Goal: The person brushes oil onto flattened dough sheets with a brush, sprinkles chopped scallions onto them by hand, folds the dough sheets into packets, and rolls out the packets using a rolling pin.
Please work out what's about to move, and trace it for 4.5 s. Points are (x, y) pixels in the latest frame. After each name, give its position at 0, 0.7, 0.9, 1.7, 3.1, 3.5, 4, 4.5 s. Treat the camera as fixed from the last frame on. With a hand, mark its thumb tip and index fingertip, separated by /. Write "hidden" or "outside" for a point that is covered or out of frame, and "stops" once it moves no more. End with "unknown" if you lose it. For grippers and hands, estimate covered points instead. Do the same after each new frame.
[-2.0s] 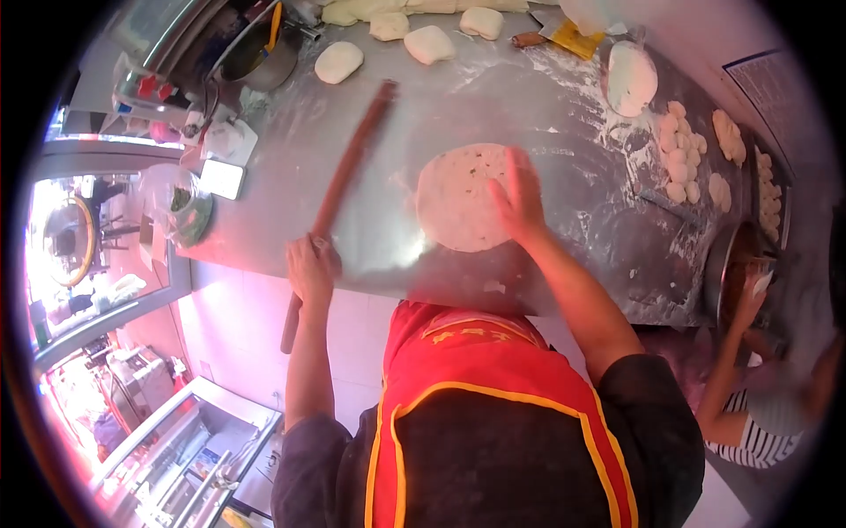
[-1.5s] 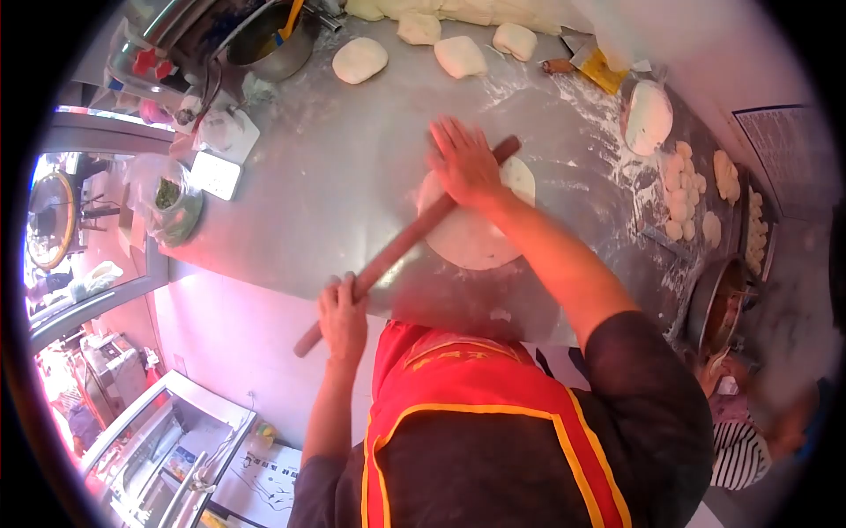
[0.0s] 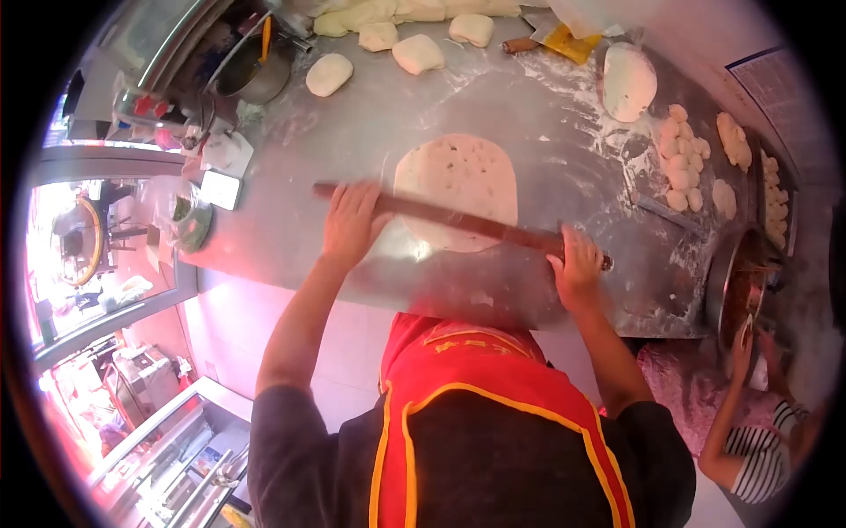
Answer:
long wooden rolling pin: (465, 222) (441, 204) (422, 239) (368, 183) (567, 170) (585, 208) stops
large scallion-flecked dough sheet: (456, 191) (456, 191) (456, 191) (456, 191) (459, 187) (500, 163) (378, 106) (296, 146)
left hand: (386, 217)/(378, 191) (385, 169)/(378, 136) (369, 210)/(363, 177) (325, 255)/(318, 229) (426, 165)/(404, 150) (488, 212)/(492, 195) (335, 199)/(329, 187) (308, 208)/(306, 199)
right hand: (555, 251)/(566, 225) (535, 238)/(555, 212) (511, 279)/(530, 252) (404, 131)/(396, 102) (580, 267)/(596, 252) (503, 214)/(508, 203) (303, 99)/(309, 80) (404, 55)/(431, 49)

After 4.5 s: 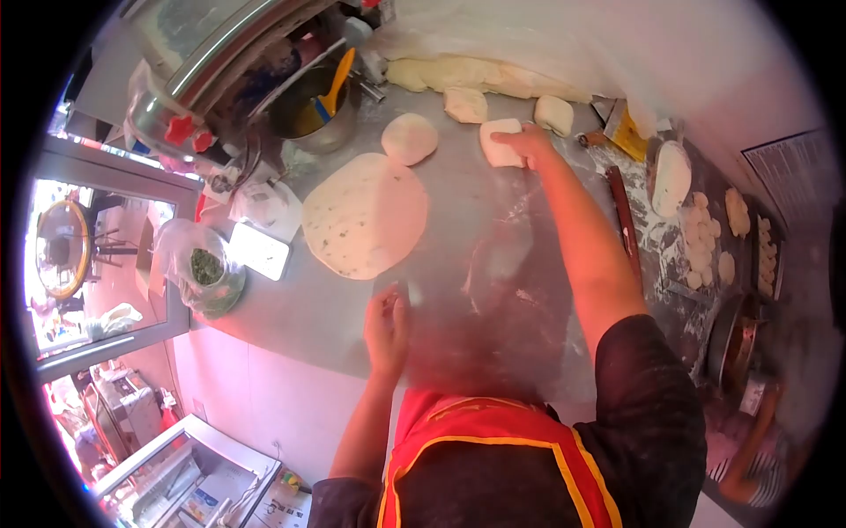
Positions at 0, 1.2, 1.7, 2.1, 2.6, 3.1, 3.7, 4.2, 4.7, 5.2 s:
long wooden rolling pin: (631, 251) (631, 251) (631, 251) (631, 251) (631, 251) (631, 251) (631, 251) (631, 251) (631, 251) (629, 276)
folded dough packet: (502, 143) (558, 293) (547, 284) (529, 304) (530, 310) (520, 321) (510, 335) (506, 335) (501, 340) (511, 253)
left hand: (401, 303)/(393, 291) (554, 284)/(557, 256) (560, 284)/(561, 256) (529, 290)/(518, 261) (536, 319)/(520, 289) (527, 326)/(511, 300) (506, 333)/(482, 307) (498, 333)/(474, 308) (503, 345)/(482, 321) (527, 261)/(521, 234)
right hand: (493, 134)/(513, 129) (584, 273)/(572, 272) (583, 270)/(559, 277) (553, 299)/(551, 291) (552, 310)/(542, 314) (545, 308)/(535, 314) (527, 346)/(532, 332) (515, 337)/(521, 315) (517, 340)/(522, 323) (634, 302)/(649, 287)

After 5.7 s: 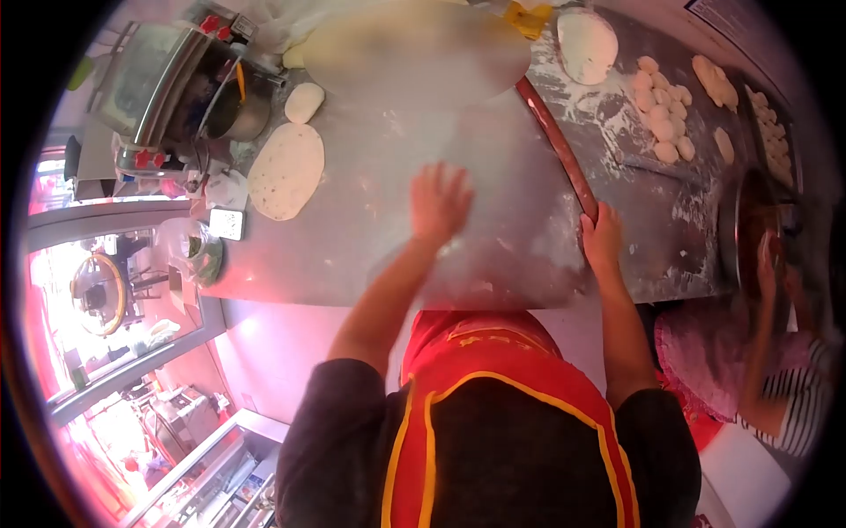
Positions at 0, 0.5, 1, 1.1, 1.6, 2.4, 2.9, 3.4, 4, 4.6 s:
long wooden rolling pin: (584, 195) (499, 227) (496, 137) (494, 159) (482, 156) (434, 241) (436, 161) (445, 211) (439, 219) (420, 220)
folded dough packet: (447, 198) (482, 180) (482, 180) (482, 180) (482, 180) (448, 211) (454, 191) (454, 191) (452, 188) (431, 83)
left hand: (463, 189)/(457, 166) (409, 235)/(401, 205) (425, 101)/(409, 78) (420, 146)/(403, 119) (410, 144)/(395, 119) (378, 267)/(380, 252) (384, 143)/(362, 119) (394, 240)/(367, 211) (389, 253)/(385, 238) (380, 266)/(377, 251)
right hand: (583, 218)/(596, 204) (563, 238)/(571, 212) (563, 115)/(577, 94) (559, 154)/(572, 129) (552, 154)/(562, 128) (462, 193)/(473, 190) (513, 127)/(520, 101) (517, 222)/(528, 188) (451, 163)/(459, 146) (406, 90)/(407, 63)

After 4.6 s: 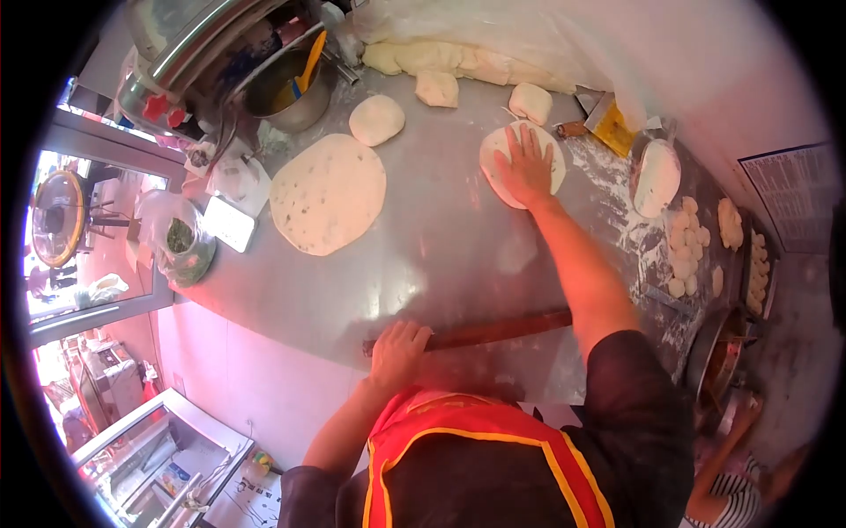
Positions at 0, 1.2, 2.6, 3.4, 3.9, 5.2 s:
long wooden rolling pin: (500, 330) (531, 238) (524, 399) (432, 423) (458, 396) (513, 324)
folded dough packet: (522, 165) (527, 258) (651, 354) (461, 345) (497, 309) (502, 290)
left hand: (425, 349)/(427, 334) (477, 187)/(465, 151) (458, 409)/(459, 403) (379, 422)/(373, 416) (392, 381)/(396, 375) (459, 267)/(453, 232)
right hand: (494, 160)/(507, 132) (598, 225)/(613, 205) (656, 360)/(661, 346) (441, 362)/(447, 335) (514, 362)/(522, 332) (574, 321)/(593, 302)

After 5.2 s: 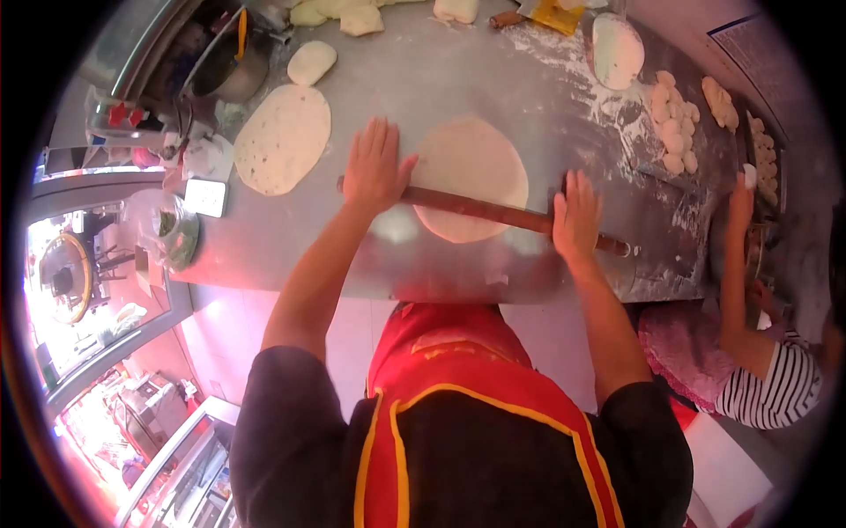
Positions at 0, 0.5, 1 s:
long wooden rolling pin: (484, 210) (466, 234) (367, 134)
left hand: (409, 161)/(394, 128) (368, 264)/(356, 254) (360, 212)/(331, 191)
right hand: (557, 200)/(573, 176) (556, 221)/(561, 197) (467, 149)/(464, 139)

